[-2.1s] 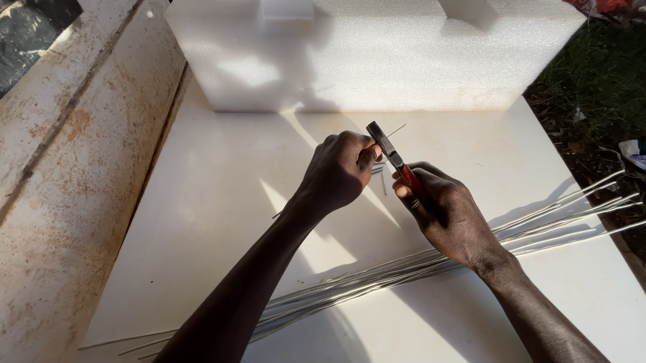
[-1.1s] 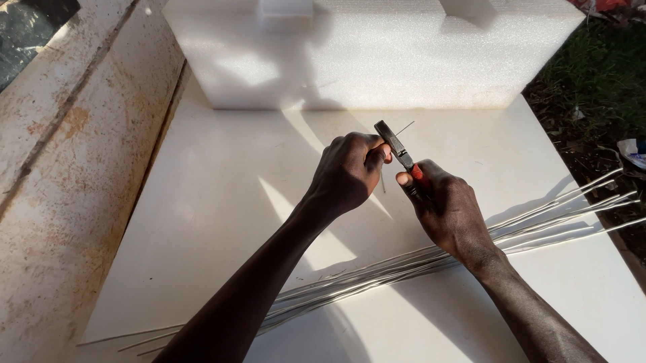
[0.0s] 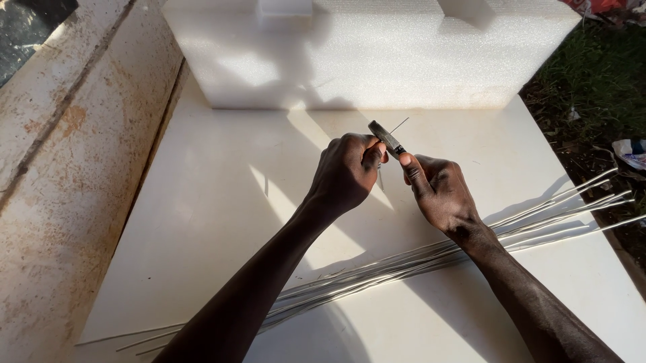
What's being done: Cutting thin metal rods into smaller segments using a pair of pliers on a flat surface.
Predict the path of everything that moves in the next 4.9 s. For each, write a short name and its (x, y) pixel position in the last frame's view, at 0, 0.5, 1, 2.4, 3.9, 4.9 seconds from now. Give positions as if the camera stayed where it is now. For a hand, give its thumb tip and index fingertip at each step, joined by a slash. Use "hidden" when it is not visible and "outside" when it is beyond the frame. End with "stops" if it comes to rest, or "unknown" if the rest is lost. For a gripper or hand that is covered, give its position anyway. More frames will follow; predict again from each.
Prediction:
red-handled pliers: (401, 152) (406, 165) (433, 157) (438, 160) stops
thin metal rod: (353, 167) (350, 164) (340, 148) (324, 196) (313, 197) (301, 201)
left hand: (379, 145)/(379, 164) (374, 144)/(372, 164) (359, 136)/(360, 159) (361, 194)/(364, 197) (355, 185)/(356, 188) (347, 184)/(340, 197)
right hand: (406, 152)/(409, 188) (402, 174)/(415, 179) (425, 165)/(440, 174) (382, 189)/(376, 198) (403, 171)/(390, 178) (412, 125)/(401, 131)

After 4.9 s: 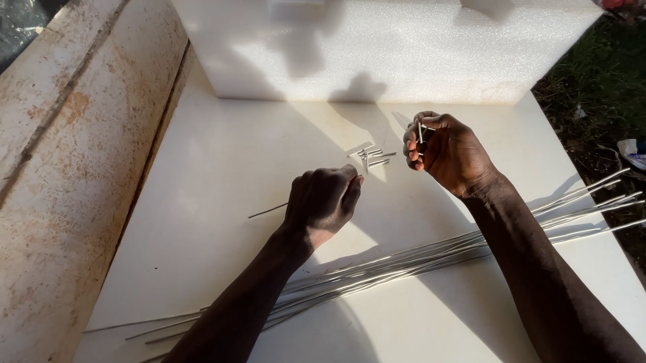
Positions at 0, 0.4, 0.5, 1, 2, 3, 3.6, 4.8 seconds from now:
bunch of short metal rod segments: (374, 156) (374, 156) (375, 156) (378, 154) (375, 152) (378, 158) (416, 140) (384, 137)
right hand: (424, 120)/(412, 126) (392, 154)/(387, 150) (391, 160)/(385, 155) (387, 165)/(392, 166) (382, 160)/(378, 150) (385, 162)/(390, 163) (411, 123)/(407, 136) (379, 141)/(374, 146)

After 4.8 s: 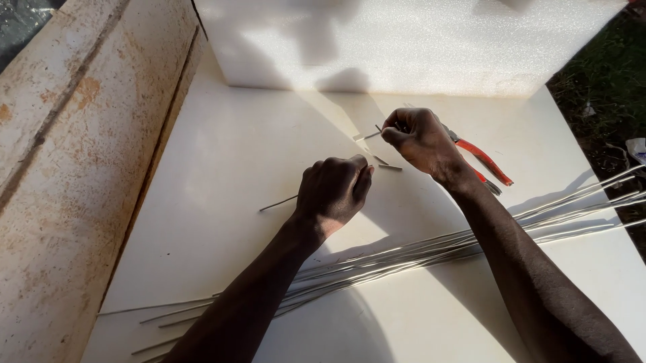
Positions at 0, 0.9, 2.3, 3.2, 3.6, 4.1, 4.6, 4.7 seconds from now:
thin metal rod: (316, 190) (324, 187) (320, 168) (321, 168) (317, 172) (319, 166) (321, 170) (321, 171)
bunch of short metal rod segments: (400, 129) (405, 133) (391, 122) (421, 132) (396, 169) (469, 30) outside outside
left hand: (367, 169)/(356, 186) (377, 182)/(375, 176) (354, 168)/(365, 161) (354, 165)/(363, 157) (353, 165)/(361, 157) (355, 162)/(364, 155) (355, 171)/(359, 171) (355, 171)/(360, 167)
right hand: (392, 134)/(386, 139) (407, 96)/(394, 116) (386, 125)/(384, 128) (415, 112)/(406, 123) (393, 171)/(396, 172) outside/(464, 26) outside outside

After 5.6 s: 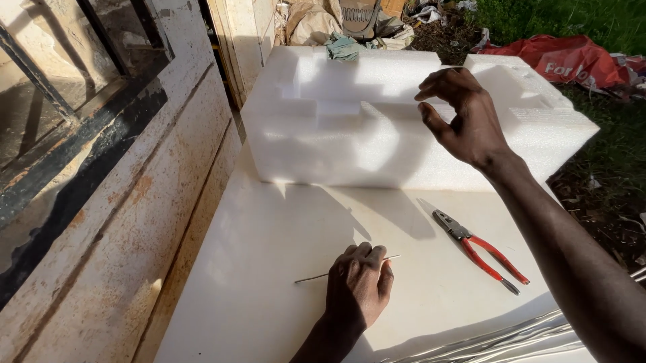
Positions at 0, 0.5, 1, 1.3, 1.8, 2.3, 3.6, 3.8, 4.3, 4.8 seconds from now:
red-handled pliers: (475, 247) (467, 245) (472, 242) (446, 274) (426, 263) (417, 264) (425, 265) stops
thin metal rod: (347, 268) (354, 263) (360, 259) (357, 257) (351, 258) (360, 259) (373, 266) stops
left hand: (382, 264)/(380, 262) (373, 264)/(387, 242) (371, 260)/(376, 258) (369, 252)/(375, 235) (363, 245)/(370, 235) (374, 248)/(381, 243) (387, 255)/(396, 255) (388, 256)/(396, 256) stops
right hand: (424, 105)/(417, 101) (458, 258)/(459, 232) (466, 248)/(466, 238) (450, 250)/(434, 272) (422, 274)/(430, 295) (413, 276)/(412, 275) (410, 271)/(427, 255) (406, 266)/(428, 273) (410, 265)/(425, 278) (414, 265)/(429, 283)

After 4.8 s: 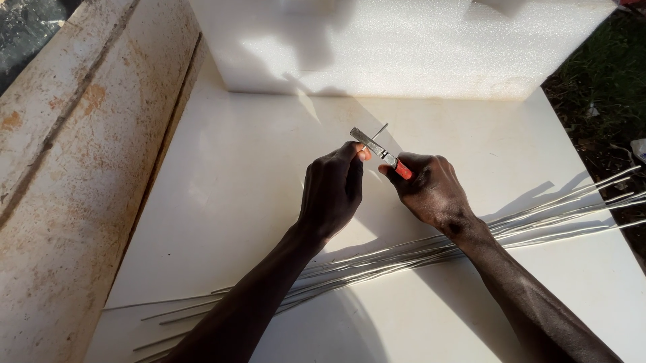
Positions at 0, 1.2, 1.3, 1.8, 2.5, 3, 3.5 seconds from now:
red-handled pliers: (400, 167) (399, 170) (398, 170) (394, 172) (396, 181) (392, 180) (415, 153)
thin metal rod: (346, 166) (333, 160) (332, 160) (329, 161) (323, 170) (317, 166) (326, 151)
left hand: (358, 154)/(366, 160) (341, 150)/(348, 152) (340, 150)/(348, 152) (340, 149)/(347, 153) (343, 151)/(349, 154) (327, 157)/(336, 161) (326, 149)/(342, 156)
right hand: (388, 169)/(402, 187) (398, 179)/(404, 188) (397, 179)/(405, 190) (391, 181)/(401, 195) (392, 177)/(400, 207) (387, 181)/(387, 208) (402, 165)/(393, 170)

